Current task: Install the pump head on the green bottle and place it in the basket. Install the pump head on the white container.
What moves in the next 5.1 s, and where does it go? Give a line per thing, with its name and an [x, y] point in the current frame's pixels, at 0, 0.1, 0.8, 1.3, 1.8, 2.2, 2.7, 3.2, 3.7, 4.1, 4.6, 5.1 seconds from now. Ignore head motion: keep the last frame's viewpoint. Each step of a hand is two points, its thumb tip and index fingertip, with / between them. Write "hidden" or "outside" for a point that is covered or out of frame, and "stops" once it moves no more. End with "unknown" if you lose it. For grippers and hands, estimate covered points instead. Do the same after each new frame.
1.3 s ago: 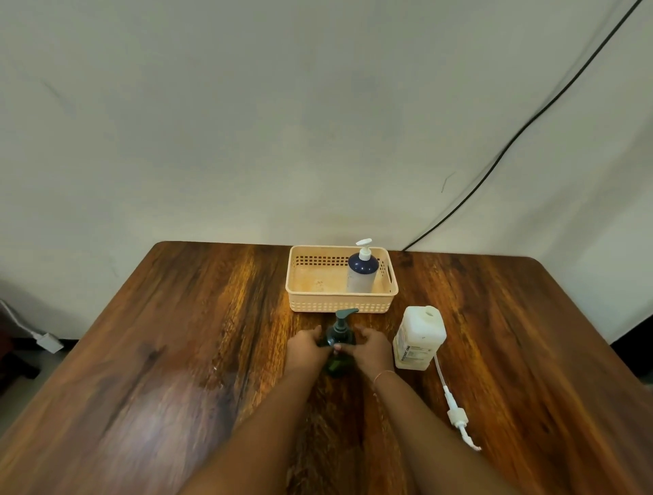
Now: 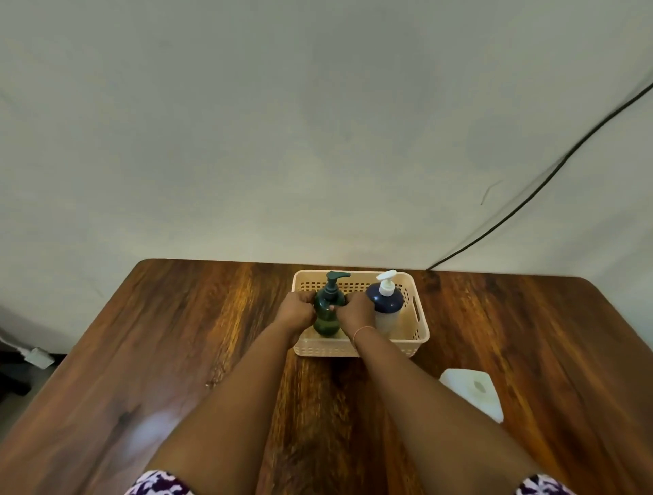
white rectangular container: [474, 398] [474, 398] [474, 398] [474, 398] [460, 403] [403, 405] [377, 411] stops
white pump head with tube: [497, 490] [497, 490] [497, 490] [497, 490] [497, 490] [497, 490] [497, 490] [470, 471] [467, 443] [457, 384] [379, 368] [380, 363]
left hand: [313, 318]/[321, 300] [313, 319]/[322, 300] [330, 344]/[337, 328] [385, 420]/[377, 382] [465, 432]/[458, 388] [407, 430]/[407, 389] [368, 447]/[363, 392] [390, 409]/[364, 357] [381, 411]/[363, 361] [383, 412]/[365, 361] [385, 421]/[373, 375] [383, 415]/[367, 366]
right hand: [334, 307]/[339, 302] [334, 306]/[336, 302] [340, 342]/[340, 322] [414, 411]/[426, 373] [478, 409]/[494, 382] [422, 414]/[432, 379] [399, 430]/[410, 386] [476, 494]/[476, 473] [481, 486]/outside [463, 414]/[459, 409] [374, 391]/[385, 365] [383, 380]/[373, 364]

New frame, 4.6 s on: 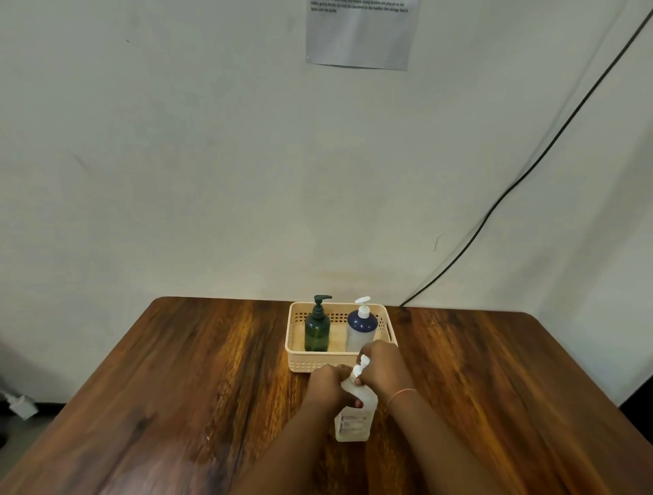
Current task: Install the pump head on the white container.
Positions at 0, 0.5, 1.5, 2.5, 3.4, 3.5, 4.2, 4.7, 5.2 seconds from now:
white rectangular container: [356, 409] [356, 409] [356, 411] [356, 411] [355, 411] [356, 410] [355, 407] [382, 399] [422, 353]
white pump head with tube: [358, 374] [358, 369] [359, 377] hidden [358, 368] [359, 370] [358, 370] [381, 365] [420, 331]
left hand: [361, 403]/[352, 372] [359, 400]/[348, 367] [360, 401]/[349, 376] [359, 400]/[352, 378] [359, 400]/[352, 373] [360, 401]/[353, 369] [358, 396]/[343, 359] [388, 394]/[376, 381] [419, 366]/[417, 344]
right hand: [351, 373]/[360, 359] [357, 365]/[351, 357] [348, 371]/[354, 352] [346, 362]/[348, 346] [347, 379]/[357, 368] [353, 389]/[355, 366] [353, 392]/[369, 371] [392, 392]/[392, 387] [434, 349]/[433, 355]

